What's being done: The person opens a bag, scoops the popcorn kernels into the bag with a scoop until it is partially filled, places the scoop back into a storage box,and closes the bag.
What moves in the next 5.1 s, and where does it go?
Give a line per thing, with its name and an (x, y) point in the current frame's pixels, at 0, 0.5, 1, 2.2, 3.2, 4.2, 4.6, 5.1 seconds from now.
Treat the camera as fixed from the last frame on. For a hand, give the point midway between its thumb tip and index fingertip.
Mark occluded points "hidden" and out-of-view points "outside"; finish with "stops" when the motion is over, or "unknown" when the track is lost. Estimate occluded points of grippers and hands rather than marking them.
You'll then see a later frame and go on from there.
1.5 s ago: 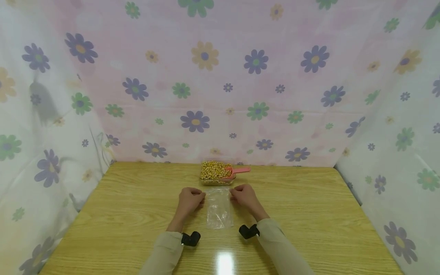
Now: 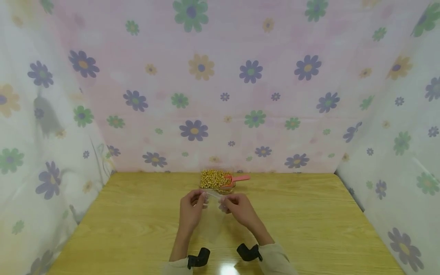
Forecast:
left hand: (201, 192) (201, 194) (205, 197) (205, 193) (210, 197) (203, 194) stops
right hand: (216, 200) (212, 202) (211, 210) (222, 204) (215, 200) (220, 194) (218, 196) (222, 197)

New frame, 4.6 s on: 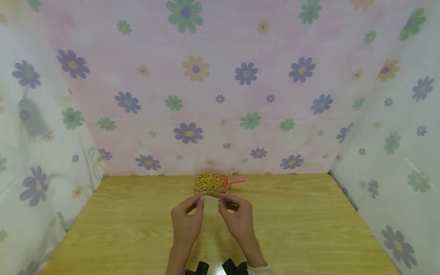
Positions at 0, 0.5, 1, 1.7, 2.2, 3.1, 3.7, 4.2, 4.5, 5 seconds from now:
clear plastic zip bag: (212, 213) (214, 212) (213, 212) (208, 207) (206, 205) (207, 206) (208, 205) (208, 204) (207, 205) (208, 209)
left hand: (200, 196) (200, 198) (201, 198) (193, 194) (191, 194) (192, 195) (193, 193) (193, 192) (193, 194) (193, 196)
right hand: (214, 199) (218, 201) (216, 200) (237, 181) (224, 169) (235, 171) (238, 174) (236, 176) (237, 174) (242, 175)

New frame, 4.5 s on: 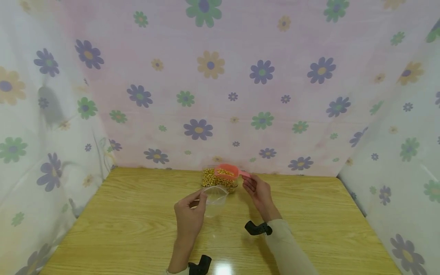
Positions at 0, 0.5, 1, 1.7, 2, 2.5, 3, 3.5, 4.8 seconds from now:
clear plastic zip bag: (215, 204) (215, 207) (216, 210) (218, 215) (218, 216) (220, 216) stops
pink plastic scoop: (232, 172) (234, 174) (232, 185) (234, 197) (232, 199) stops
left hand: (201, 191) (202, 194) (202, 194) (206, 204) (205, 203) (208, 203) (209, 199) (210, 198) (213, 198)
right hand: (245, 173) (251, 175) (250, 185) (252, 195) (250, 196) (252, 196) (251, 196) stops

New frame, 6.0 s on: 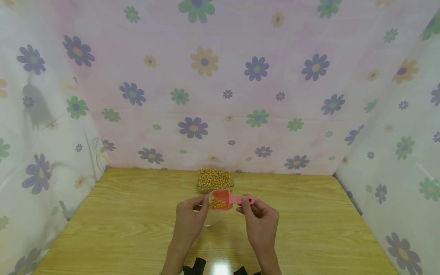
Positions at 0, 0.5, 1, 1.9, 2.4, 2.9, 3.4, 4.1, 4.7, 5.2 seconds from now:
pink plastic scoop: (225, 199) (226, 200) (231, 197) (239, 183) (231, 177) (228, 179) (228, 181) (228, 178) (232, 180) (235, 191)
right hand: (237, 196) (238, 196) (247, 195) (248, 184) (238, 173) (237, 177) (238, 181) (242, 181) (249, 185) (252, 195)

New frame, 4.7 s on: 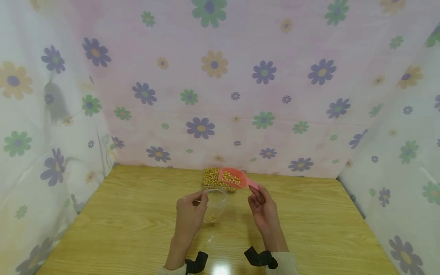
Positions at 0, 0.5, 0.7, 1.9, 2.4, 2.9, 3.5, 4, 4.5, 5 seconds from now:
pink plastic scoop: (237, 180) (240, 190) (239, 191) (234, 198) stops
right hand: (254, 185) (257, 194) (257, 194) (252, 197) (252, 195) stops

